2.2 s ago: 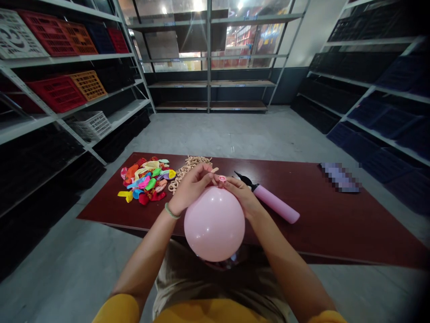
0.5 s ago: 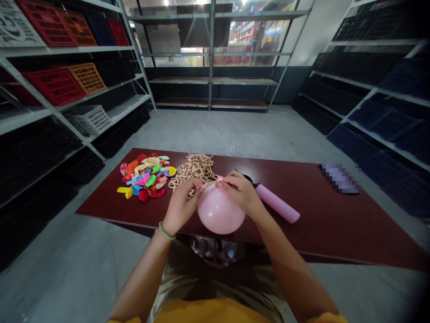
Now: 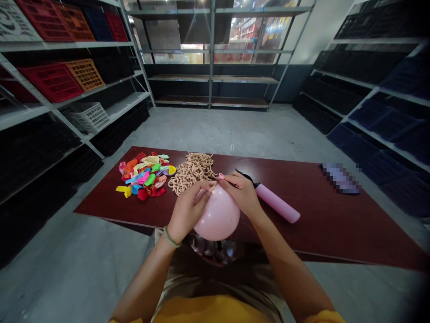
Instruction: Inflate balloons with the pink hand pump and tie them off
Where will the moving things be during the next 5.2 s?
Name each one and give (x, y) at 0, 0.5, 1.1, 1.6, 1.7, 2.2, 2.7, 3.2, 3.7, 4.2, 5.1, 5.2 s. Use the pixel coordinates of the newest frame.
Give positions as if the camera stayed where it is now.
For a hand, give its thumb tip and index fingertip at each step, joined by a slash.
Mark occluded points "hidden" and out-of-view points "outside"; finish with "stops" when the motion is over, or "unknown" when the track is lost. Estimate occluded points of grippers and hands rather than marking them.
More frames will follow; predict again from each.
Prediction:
inflated pink balloon: (217, 214) (210, 217) (209, 217) (211, 217) (211, 217) (210, 217) (209, 216) (207, 218) (206, 216) stops
tan balloon tie: (212, 188) (223, 176) (211, 186) (213, 187) (213, 187) (210, 188) (210, 190) (205, 188) (204, 183) (205, 185) (199, 187) (198, 188)
left hand: (209, 193)/(213, 191) (222, 179)/(223, 179) (208, 190)/(211, 184) (211, 187)/(209, 188) (209, 186)/(208, 188) (207, 184)/(204, 185) (205, 184)/(202, 184) (210, 190)/(212, 187) (207, 183)/(207, 190) (203, 183)/(205, 187) (204, 187)/(204, 186) (203, 187)/(204, 186)
right hand: (220, 180)/(215, 181) (215, 186)/(211, 191) (213, 186)/(211, 193) (213, 187)/(215, 196) (212, 188)/(213, 196) (208, 198)/(208, 182) (219, 192)/(217, 194) (213, 188)/(211, 191) (213, 181)/(207, 182) (208, 182)/(204, 181) (205, 181)/(202, 184) (204, 181)/(201, 181)

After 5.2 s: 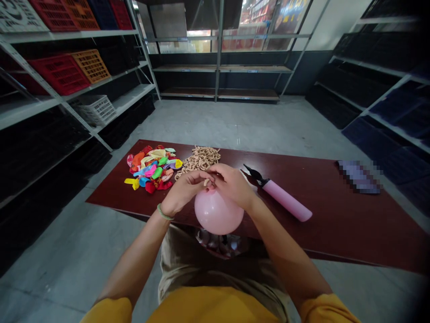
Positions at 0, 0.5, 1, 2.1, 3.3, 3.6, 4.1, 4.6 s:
inflated pink balloon: (218, 210) (220, 215) (223, 220) (229, 199) (232, 196) (232, 197) (237, 188) (238, 192)
tan balloon tie: (208, 183) (209, 183) (217, 186) (226, 179) (228, 175) (227, 175) (225, 174) (225, 183)
left hand: (213, 182)/(214, 181) (213, 183)/(214, 179) (214, 178)/(219, 172) (224, 178)/(222, 180) (234, 178)/(230, 181) (231, 178)/(227, 182) (228, 177)/(225, 177) (228, 181)/(227, 182)
right hand: (213, 176)/(210, 176) (217, 183)/(212, 186) (222, 182)/(221, 187) (232, 178)/(232, 181) (232, 172)/(228, 174) (229, 172)/(226, 173) (233, 177)/(231, 179) (229, 184)/(230, 185)

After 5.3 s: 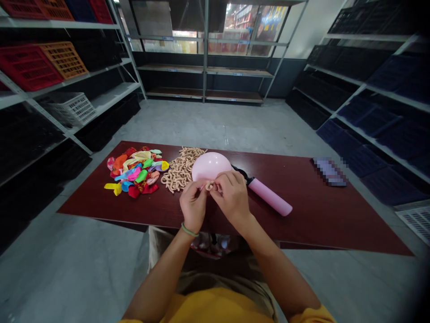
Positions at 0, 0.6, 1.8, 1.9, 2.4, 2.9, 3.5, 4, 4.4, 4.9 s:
inflated pink balloon: (212, 169) (210, 170) (215, 173) (215, 173) (218, 176) (217, 174) (218, 174) stops
tan balloon tie: (210, 187) (211, 189) (209, 189) (208, 189) (208, 189) (208, 188) (200, 183) (200, 180) stops
left hand: (208, 185)/(209, 184) (209, 188)/(209, 186) (210, 183)/(209, 183) (210, 183)/(209, 183) (209, 182)/(208, 184) (209, 181)/(208, 182) (204, 181)/(202, 178) (204, 177)/(202, 178) stops
right hand: (213, 183)/(215, 188) (214, 186)/(212, 186) (211, 185)/(213, 186) (211, 185)/(214, 187) (214, 184)/(213, 187) (212, 184)/(214, 187) (215, 190)/(216, 191) (216, 192)/(219, 185) (211, 189)/(211, 184) (215, 188)/(213, 189)

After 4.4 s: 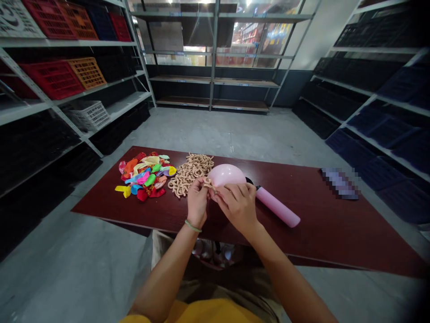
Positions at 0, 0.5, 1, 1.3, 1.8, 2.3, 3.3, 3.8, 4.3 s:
inflated pink balloon: (226, 179) (227, 181) (229, 163) (223, 153) (218, 139) hidden hidden hidden hidden
tan balloon tie: (208, 184) (209, 184) (217, 173) (222, 157) (220, 151) hidden hidden hidden hidden
yellow balloon: (171, 170) (171, 170) (171, 170) (171, 170) (171, 170) (169, 171) (218, 188) (228, 204) (235, 207)
left hand: (210, 182)/(209, 183) (212, 184)/(210, 184) (219, 171)/(217, 171) (221, 161)/(217, 155) (168, 178)/(169, 175) (162, 184)/(162, 183) (211, 187)/(219, 191) (225, 201)/(231, 211) (233, 204)/(239, 212)
right hand: (218, 195)/(217, 190) (221, 195)/(219, 195) (232, 178)/(230, 176) (238, 156)/(237, 155) (230, 147)/(229, 145) (170, 168)/(169, 170) (225, 193)/(216, 185) (233, 201)/(225, 199) (238, 197)/(229, 195)

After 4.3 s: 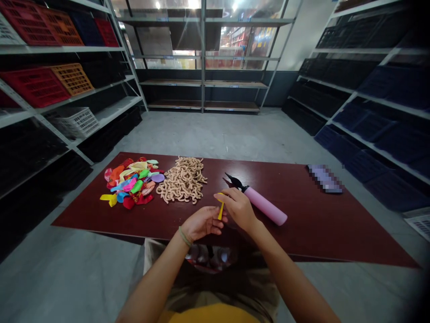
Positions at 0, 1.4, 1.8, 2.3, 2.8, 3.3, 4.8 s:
yellow balloon: (221, 210) (175, 181) (177, 181) (177, 177) (148, 158) (164, 158) (161, 169)
pink hand pump: (262, 203) (215, 217) (211, 216) (207, 220) (209, 224) (204, 213) (225, 235)
left hand: (219, 206)/(225, 214) (175, 181)/(179, 181) (178, 180)/(185, 180) (177, 175)/(183, 181) (160, 166)/(162, 172) (174, 169)/(177, 176) (168, 181)/(170, 187)
right hand: (223, 200)/(215, 198) (220, 226)/(215, 204) (216, 227)/(212, 203) (211, 230)/(209, 205) (221, 244)/(217, 216) (207, 232)/(207, 211) (232, 249)/(225, 225)

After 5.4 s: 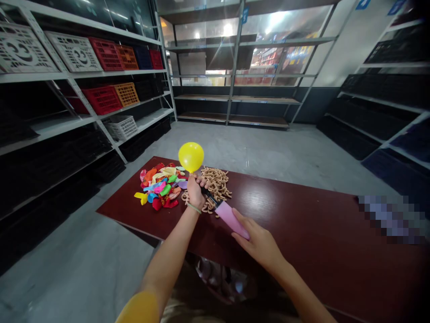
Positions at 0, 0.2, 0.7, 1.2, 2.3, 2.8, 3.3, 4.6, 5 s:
yellow balloon: (191, 156) (191, 159) (190, 158) (186, 174) (197, 168) (198, 168) (201, 166) (183, 166) (191, 169)
pink hand pump: (230, 218) (249, 233) (229, 214) (251, 250) (233, 242) (241, 256) (233, 244) (248, 265) (241, 249)
left hand: (194, 171)/(196, 178) (193, 172)/(195, 178) (198, 176)/(200, 182) (194, 191)/(196, 198) (200, 190)/(204, 197) (197, 187)/(201, 194) (204, 190)/(209, 197) (190, 184)/(192, 191) (197, 185)/(201, 192)
right hand: (237, 235)/(234, 211) (258, 246)/(251, 224) (235, 226)/(232, 205) (263, 267)/(254, 244) (240, 257)/(239, 233) (250, 274)/(248, 245) (240, 261)/(240, 234) (259, 285)/(254, 256) (249, 264)/(246, 237)

